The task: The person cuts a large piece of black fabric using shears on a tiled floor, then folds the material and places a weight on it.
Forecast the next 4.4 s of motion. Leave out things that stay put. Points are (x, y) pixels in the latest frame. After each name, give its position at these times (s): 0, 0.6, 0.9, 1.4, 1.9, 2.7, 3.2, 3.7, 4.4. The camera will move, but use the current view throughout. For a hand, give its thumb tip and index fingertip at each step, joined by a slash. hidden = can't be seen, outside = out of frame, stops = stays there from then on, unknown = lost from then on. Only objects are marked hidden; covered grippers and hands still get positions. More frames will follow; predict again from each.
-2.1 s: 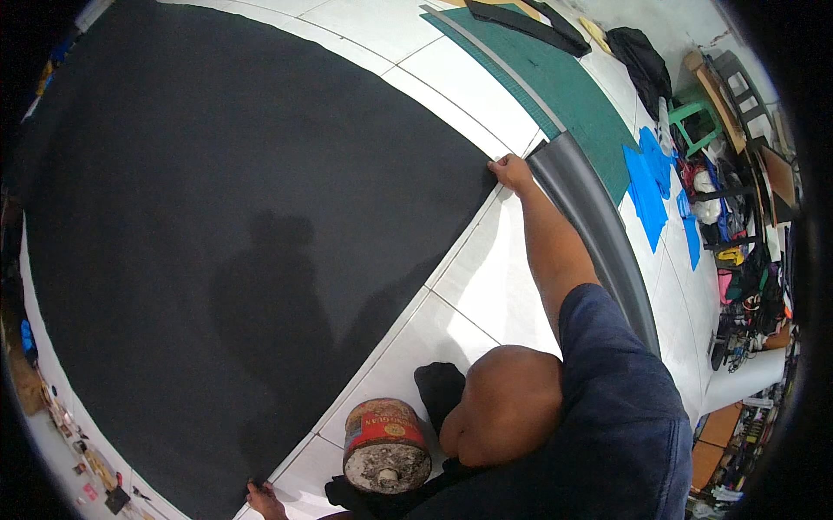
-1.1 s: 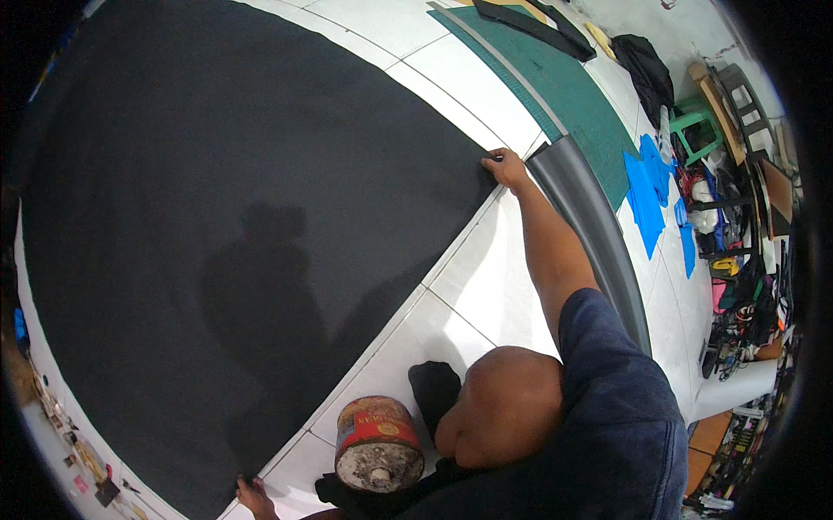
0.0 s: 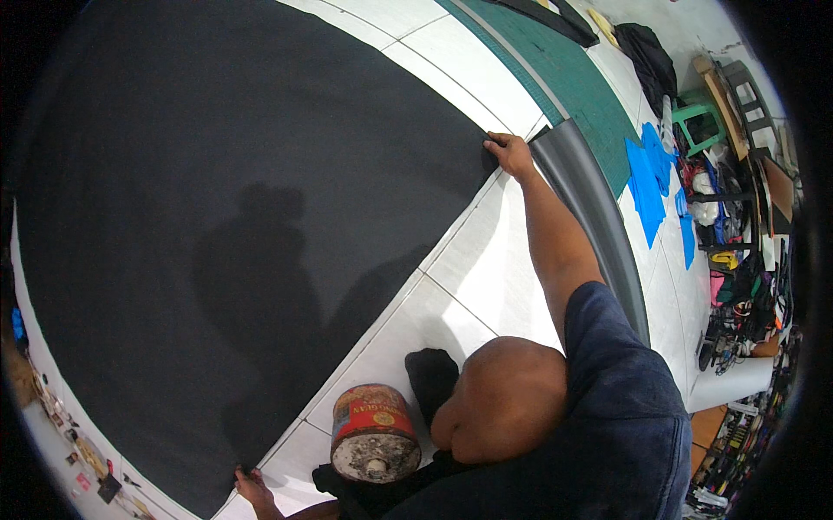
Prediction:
large black fabric sheet: (219, 195) (214, 199) (198, 257) (203, 297) (164, 304) (162, 177) stops
red tin can weight: (375, 434) (375, 434) (375, 434) (375, 434) (375, 434) (375, 434) (374, 436) (258, 373) (262, 368)
left hand: (235, 465)/(240, 465) (238, 464)/(242, 465) (241, 464)/(243, 464) (243, 457)/(250, 463) (227, 470)/(234, 475) (278, 433)/(247, 419) (273, 435)/(235, 419) (275, 436)/(234, 417) outside
right hand: (487, 144)/(491, 133) (488, 142)/(493, 133) (449, 172)/(455, 148) (389, 276)/(378, 249) (402, 266)/(391, 230) (411, 306)/(394, 268) (406, 447)/(376, 448) (286, 389)/(275, 364) (491, 445)/(501, 384)

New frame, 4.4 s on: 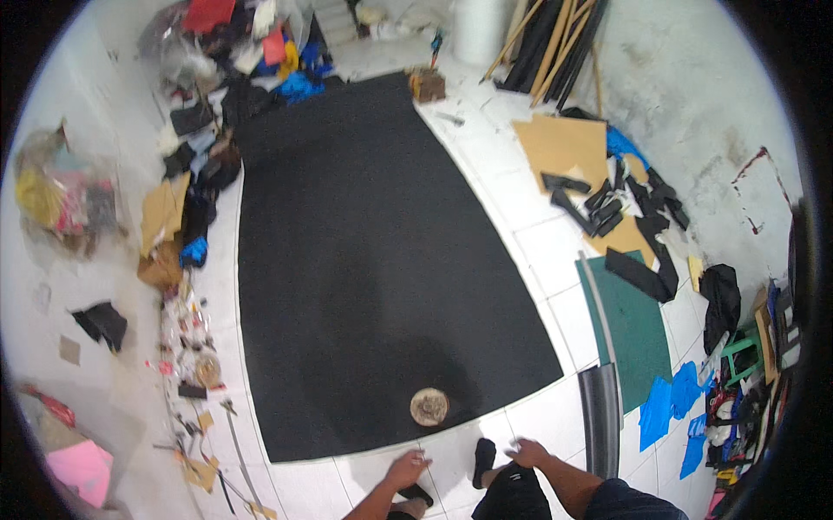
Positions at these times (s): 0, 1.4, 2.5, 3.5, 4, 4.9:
large black fabric sheet: (371, 260) (371, 260) (371, 260) (371, 260) (376, 149) (398, 152)
left hand: (425, 470)/(423, 455) (527, 118)/(516, 125) (442, 67)/(439, 78) (462, 96)/(457, 100) (455, 100)/(446, 102) (453, 103)/(442, 109)
right hand: (501, 451)/(512, 442) (672, 295)/(669, 302) (487, 67)/(487, 73) (439, 92)/(438, 96) (401, 88)/(407, 89) (406, 100)/(411, 106)

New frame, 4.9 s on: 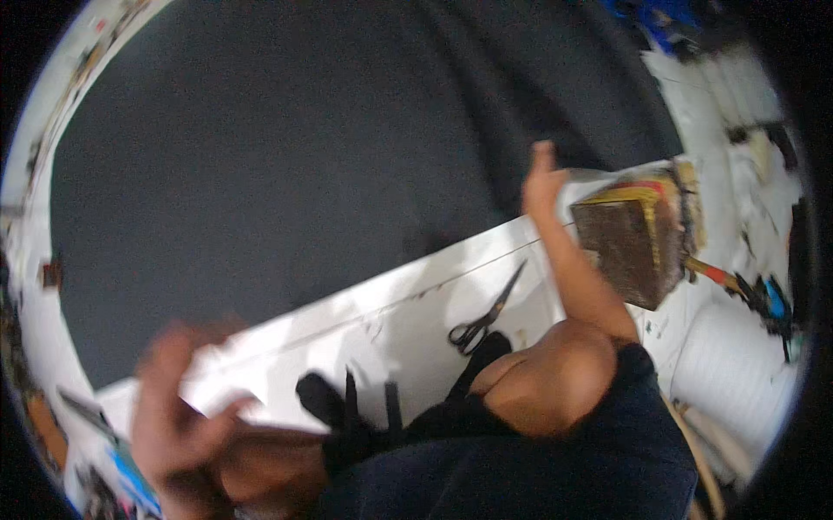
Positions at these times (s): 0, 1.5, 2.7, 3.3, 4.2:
large black fabric sheet: (312, 143) (267, 164) (206, 148) (225, 119) (199, 149)
black-handled shears: (489, 315) (489, 315) (489, 315) (490, 299) (529, 256)
left hand: (239, 408)/(212, 335) (238, 335)/(218, 323) (239, 315)/(244, 310) (248, 322)/(251, 329) unknown
right hand: (547, 142)/(548, 166) (480, 226)/(491, 195) (495, 229)/(498, 202) (487, 320)/(492, 294) (532, 262)/(539, 258)

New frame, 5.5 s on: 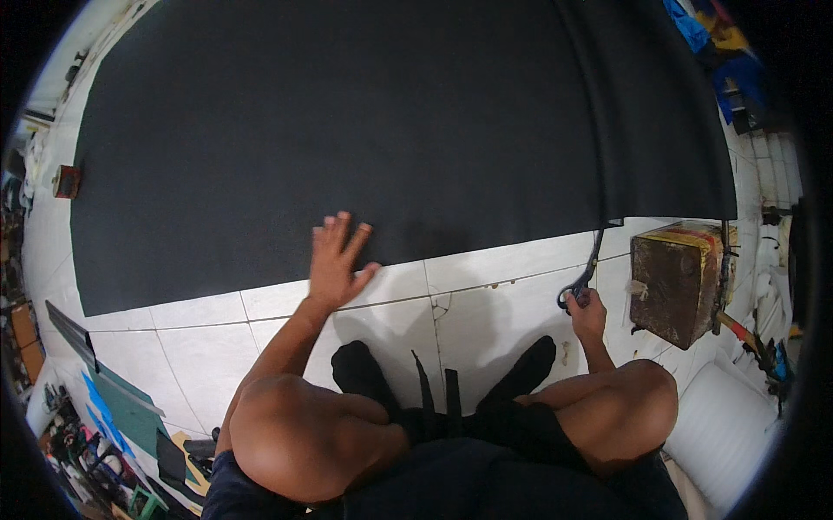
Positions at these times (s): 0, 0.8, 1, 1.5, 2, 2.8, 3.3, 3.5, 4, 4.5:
large black fabric sheet: (364, 110) (362, 108) (366, 115) (363, 112) (362, 108) (354, 103) (353, 80) (353, 69) (360, 81) (359, 83)
black-handled shears: (586, 274) (479, 299) (451, 327) (432, 305) (431, 302) (424, 262) (416, 225) (413, 209) (408, 161) (398, 113)
left hand: (367, 262)/(358, 226) (410, 260)/(413, 250) (410, 260)/(413, 250) (412, 264)/(413, 254) (409, 262)/(412, 257) (408, 271)/(411, 255) (406, 285)/(408, 260) stops
right hand: (568, 296)/(581, 296) (489, 338)/(488, 341) (445, 360)/(451, 366) (420, 334)/(430, 344) (419, 327)/(431, 339) (414, 291)/(427, 306) (409, 256)/(421, 277) (405, 238)/(417, 261) (400, 187)/(412, 217) (391, 136)/(404, 162)

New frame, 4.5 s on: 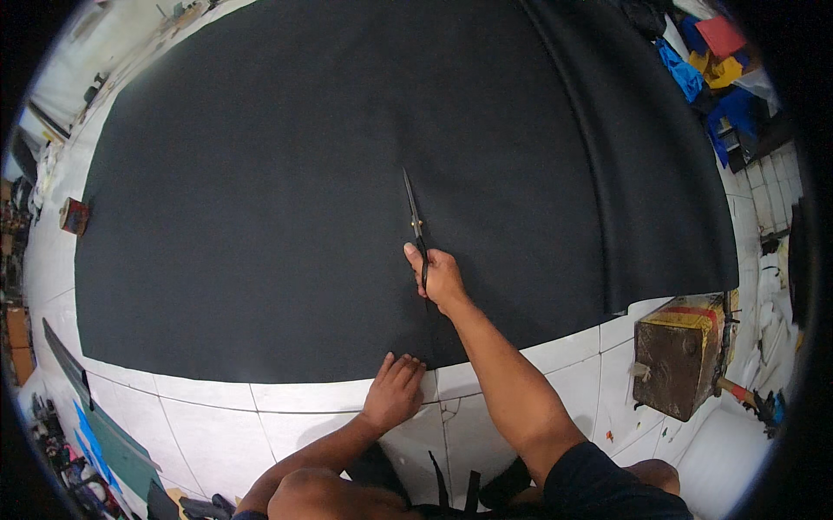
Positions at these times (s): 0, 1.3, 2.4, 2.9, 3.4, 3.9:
large black fabric sheet: (371, 166) (370, 144) stops
black-handled shears: (416, 226) (394, 136) (389, 90) (381, 42) (381, 49) (380, 18)
left hand: (417, 390)/(421, 365) (357, 179)/(341, 164) (361, 198)/(341, 182) (361, 193)/(342, 182) (354, 59)/(333, 49) (358, 66)/(337, 55)
right hand: (407, 244)/(418, 270) (383, 148)/(396, 174) (379, 102)/(389, 125) (371, 50)/(383, 67) (371, 58)/(381, 76) (370, 24)/(376, 37)

